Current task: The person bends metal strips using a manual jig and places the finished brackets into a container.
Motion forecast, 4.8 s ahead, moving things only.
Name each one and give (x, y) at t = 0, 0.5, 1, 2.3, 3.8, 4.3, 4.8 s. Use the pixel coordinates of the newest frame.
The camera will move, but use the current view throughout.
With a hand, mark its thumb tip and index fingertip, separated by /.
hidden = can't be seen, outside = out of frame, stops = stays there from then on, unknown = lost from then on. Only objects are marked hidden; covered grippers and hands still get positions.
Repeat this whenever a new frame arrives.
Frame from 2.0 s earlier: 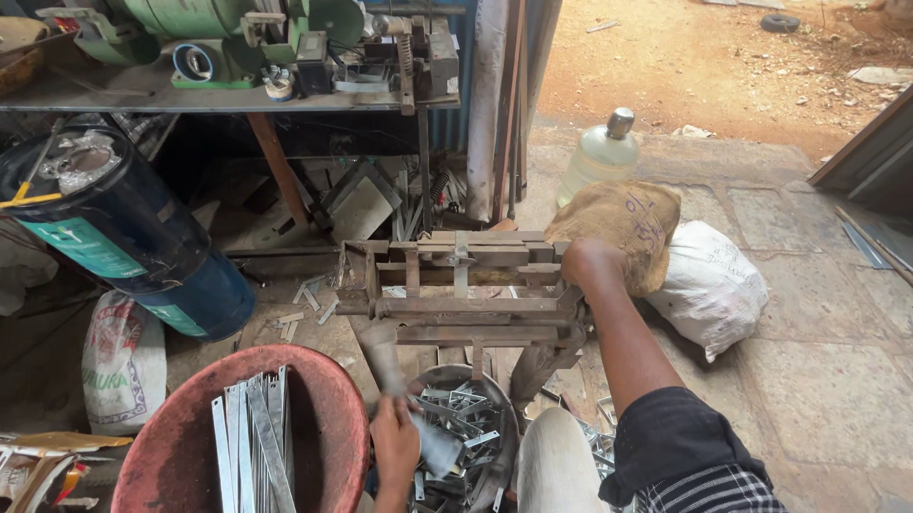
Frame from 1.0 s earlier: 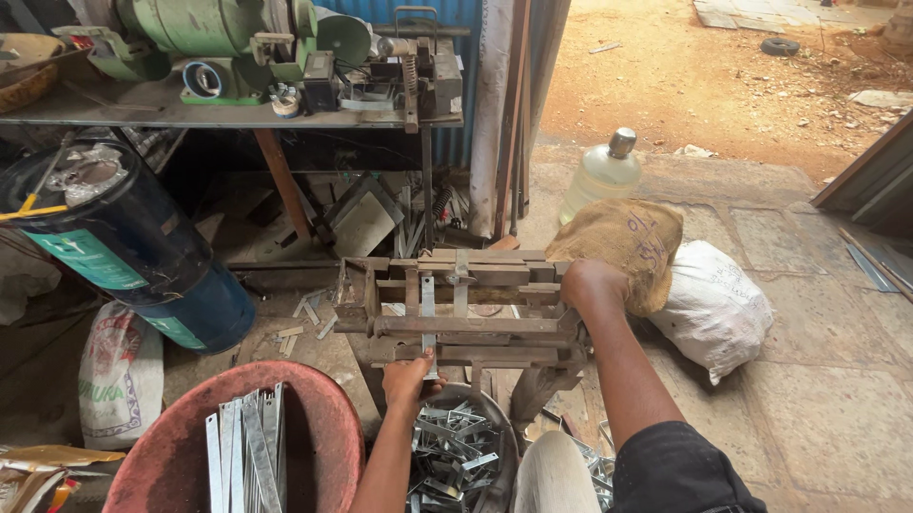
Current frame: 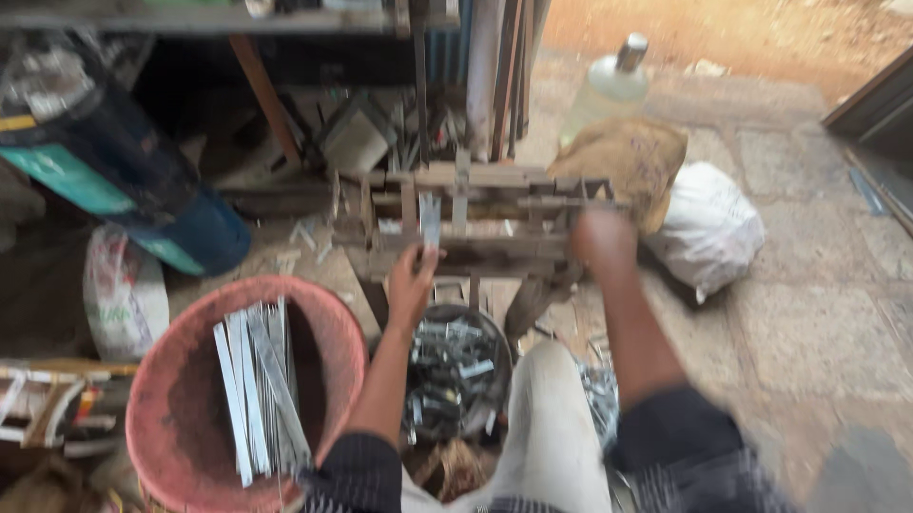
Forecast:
bending jig lever handle: (589, 239) (586, 208) (579, 209) (583, 221) (585, 260) (585, 253) (574, 214)
galvanized metal strip: (429, 225) (433, 344) (436, 361) hidden hidden hidden hidden
galvanized metal strip: (280, 388) (280, 388) (280, 388) (313, 370) (427, 274) (424, 250) (413, 288)
left hand: (434, 250)/(438, 251) (442, 374)/(435, 376) (450, 387)/(435, 381) (311, 374)/(317, 374) (426, 273)/(434, 285) (417, 283)/(414, 255) (403, 298)/(402, 293)
right hand: (571, 231)/(584, 229) (580, 201)/(589, 215) (580, 198)/(587, 213) (584, 203)/(588, 209) (568, 250)/(585, 263) (562, 246)/(583, 247) (579, 202)/(582, 193)

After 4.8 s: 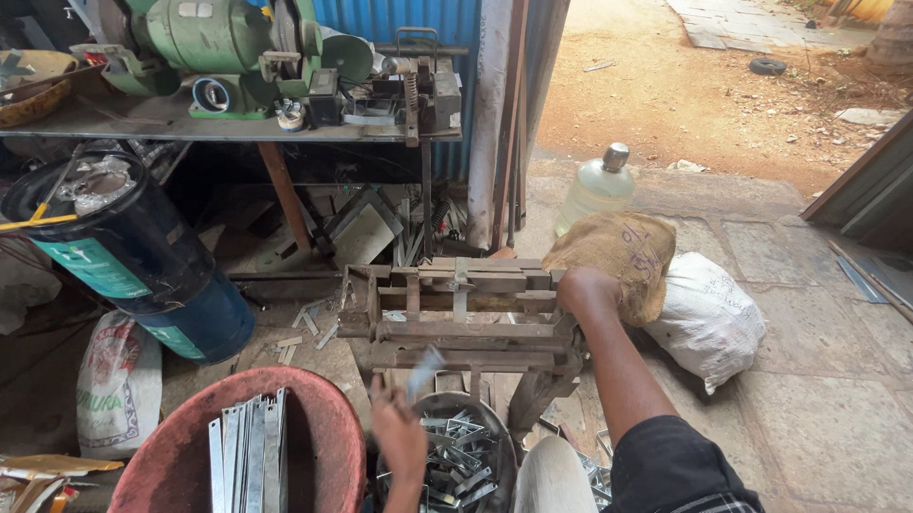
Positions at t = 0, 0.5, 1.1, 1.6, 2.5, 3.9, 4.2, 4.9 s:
bending jig lever handle: (571, 308) (571, 308) (572, 311) (580, 344) (582, 301) (577, 302) (581, 305) (581, 312)
galvanized metal strip: (415, 382) (424, 395) (427, 330) (425, 325) (438, 342) hidden hidden hidden
left hand: (404, 393)/(403, 388) (427, 415)/(437, 423) (431, 359)/(439, 371) (410, 350)/(427, 368) (438, 369)/(437, 377) (416, 462)/(411, 450) (292, 497)/(252, 499) outside
right hand: (574, 296)/(577, 288) (574, 295)/(577, 287) (573, 301)/(578, 294) (576, 334)/(581, 337) (579, 297)/(585, 309) (579, 287)/(585, 282) stops

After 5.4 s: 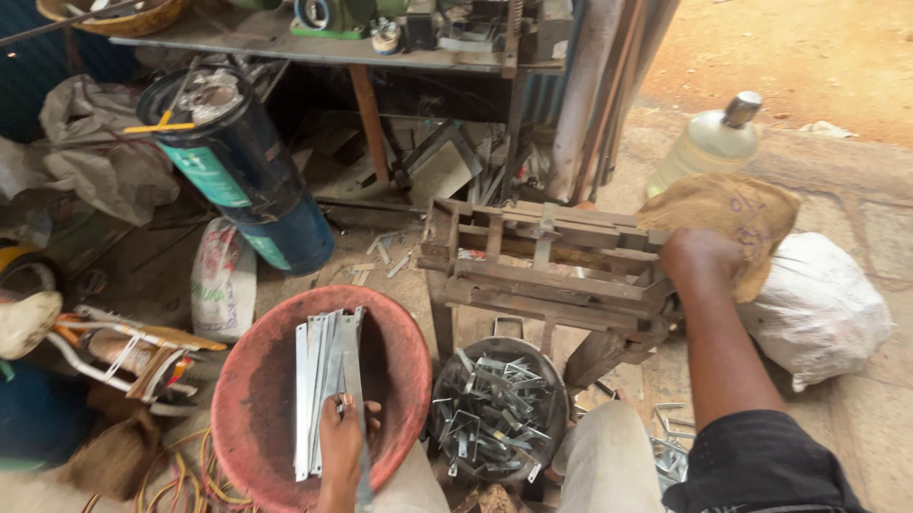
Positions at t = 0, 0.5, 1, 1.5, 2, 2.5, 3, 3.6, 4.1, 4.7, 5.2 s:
bending jig lever handle: (671, 278) (670, 277) (668, 275) (666, 272) (667, 271) (668, 277) (661, 343) (673, 271) stops
galvanized metal strip: (355, 410) (488, 369) (492, 358) (506, 296) (501, 308) (500, 307) (505, 324) (502, 297) (496, 342) (500, 307) (505, 279)
left hand: (352, 396)/(358, 399) (492, 384)/(491, 368) (494, 383)/(502, 383) (505, 314)/(514, 326) (503, 323)/(511, 326) (502, 320)/(512, 324) (471, 332)/(473, 320) (514, 311)/(505, 307) (491, 357)/(502, 360) (498, 332)/(505, 341) (503, 309)/(507, 319)
right hand: (682, 248)/(685, 245) (684, 252)/(684, 251) (681, 245)/(681, 247) (677, 254)/(681, 253) (678, 250)/(677, 252) (678, 259)/(678, 259) (652, 359)/(675, 351) (675, 256)/(682, 250) stops

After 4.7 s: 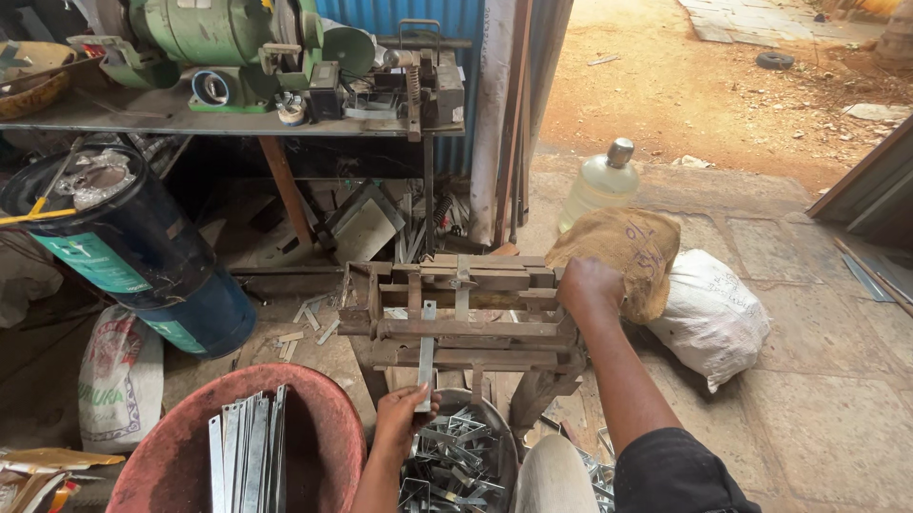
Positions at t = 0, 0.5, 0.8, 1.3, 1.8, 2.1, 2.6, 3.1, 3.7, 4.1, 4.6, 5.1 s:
bending jig lever handle: (572, 304) (572, 302) (573, 307) (565, 365) (581, 297) (580, 300) stops
galvanized metal strip: (427, 356) (428, 327) (430, 326) (427, 337) (431, 311) (425, 422) (429, 450) hidden hidden hidden hidden hidden
galvanized metal strip: hidden hidden hidden hidden hidden hidden hidden hidden (253, 461) (246, 458) (420, 422) (429, 358)
left hand: (425, 383)/(434, 391) (429, 358)/(434, 367) (431, 356)/(436, 366) (396, 361)/(408, 368) (438, 335)/(441, 343) (435, 451)/(432, 450) (442, 479)/(429, 478) (392, 442)/(388, 437) (264, 480)/(252, 487) (234, 473)/(232, 478) (419, 423)/(424, 416) (430, 353)/(440, 366)
right hand: (572, 286)/(577, 282) (572, 286)/(576, 281) (573, 291)/(578, 286) (559, 390)/(571, 368) (570, 298)/(583, 306) (576, 297)/(585, 305) (575, 292)/(583, 299) (575, 294)/(586, 299) (572, 296)/(583, 305) (570, 297)/(581, 303) (570, 294)/(578, 282) (576, 294)/(579, 284)

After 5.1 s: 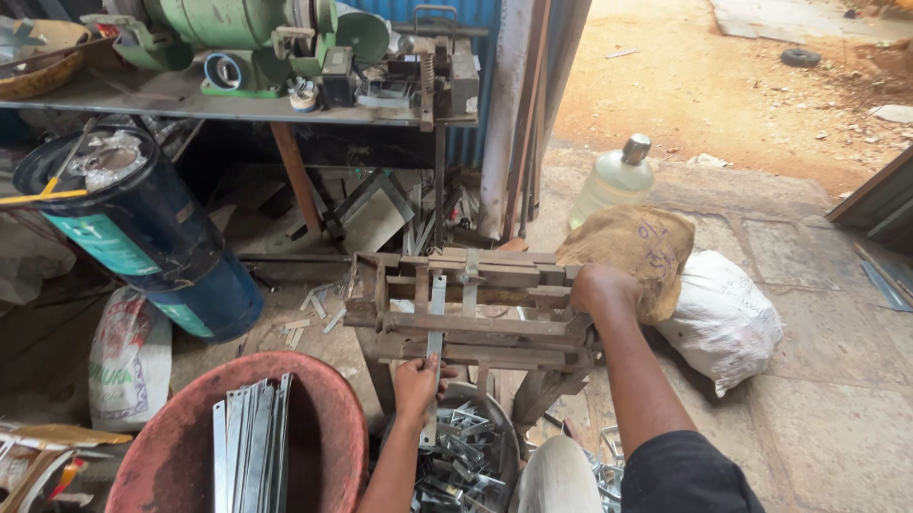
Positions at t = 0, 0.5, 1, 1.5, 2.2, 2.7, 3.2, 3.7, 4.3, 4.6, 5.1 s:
bending jig lever handle: (585, 306) (594, 350) (594, 364) (586, 309) (584, 308) (584, 311) (585, 310) (585, 310) (575, 378) (598, 336) (589, 302)
galvanized metal strip: (434, 359) (433, 355) (433, 352) (418, 365) (434, 395) (435, 336) (434, 331) (438, 326) (435, 335) (438, 318) (424, 412)
left hand: (435, 354)/(444, 367) (433, 351)/(444, 365) (407, 373)/(414, 347) (417, 384)/(409, 376) (437, 408)/(447, 417) (428, 365)/(441, 377) (429, 365)/(430, 371) (432, 358)/(428, 368) (411, 360)/(417, 368) (422, 338)/(431, 336) (425, 441)/(423, 440)
right hand: (588, 299)/(592, 289) (575, 339)/(592, 344) (576, 354)/(592, 358) (589, 301)/(593, 306) (586, 299)/(590, 289) (587, 301)/(592, 291) (587, 301)/(591, 291) (586, 300)/(592, 292) (573, 386)/(585, 376) (590, 320)/(597, 322) (590, 294)/(597, 305)

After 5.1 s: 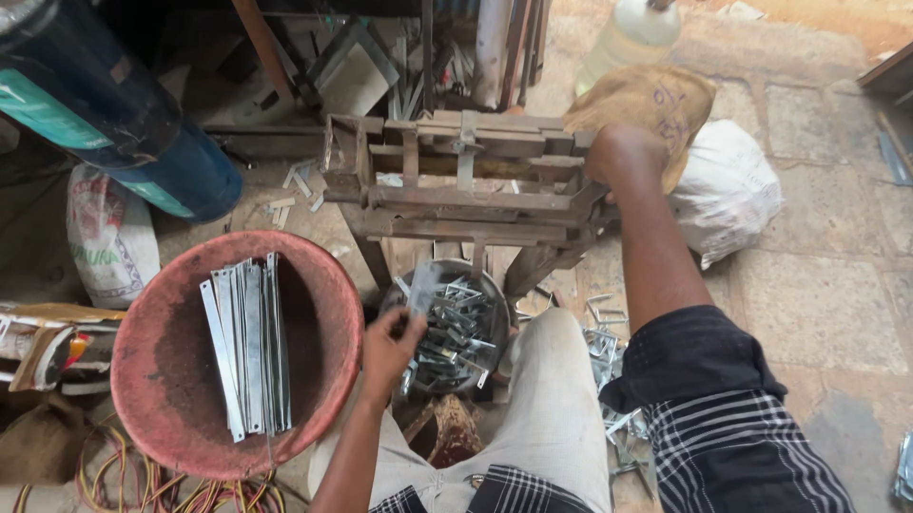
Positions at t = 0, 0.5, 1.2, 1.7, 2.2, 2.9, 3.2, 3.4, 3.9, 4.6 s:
bending jig lever handle: (599, 177) (592, 177) (592, 178) (598, 182) (597, 184) (590, 188) (593, 186) (592, 186) (580, 255) (594, 185)
galvanized metal strip: (419, 294) (430, 334) hidden hidden hidden hidden hidden hidden hidden hidden
galvanized metal strip: hidden hidden hidden (251, 334) (373, 321) (425, 266) (430, 234) (430, 233) (430, 257) (433, 209)
left hand: (421, 320)/(419, 319) (440, 351)/(427, 343) (303, 323)/(284, 321) (269, 369)/(253, 372) (381, 337)/(376, 312) (428, 285)/(434, 279) (431, 252)/(441, 254) (431, 250)/(436, 249) (403, 252)/(408, 251) (451, 237)/(438, 231)
right hand: (602, 167)/(608, 180) (598, 164)/(603, 173) (596, 165)/(606, 168) (596, 169)/(608, 176) (599, 165)/(607, 155) (593, 172)/(601, 162) (595, 169)/(601, 159) (595, 170)/(600, 161) (574, 265)/(587, 263) (598, 174)/(606, 190)

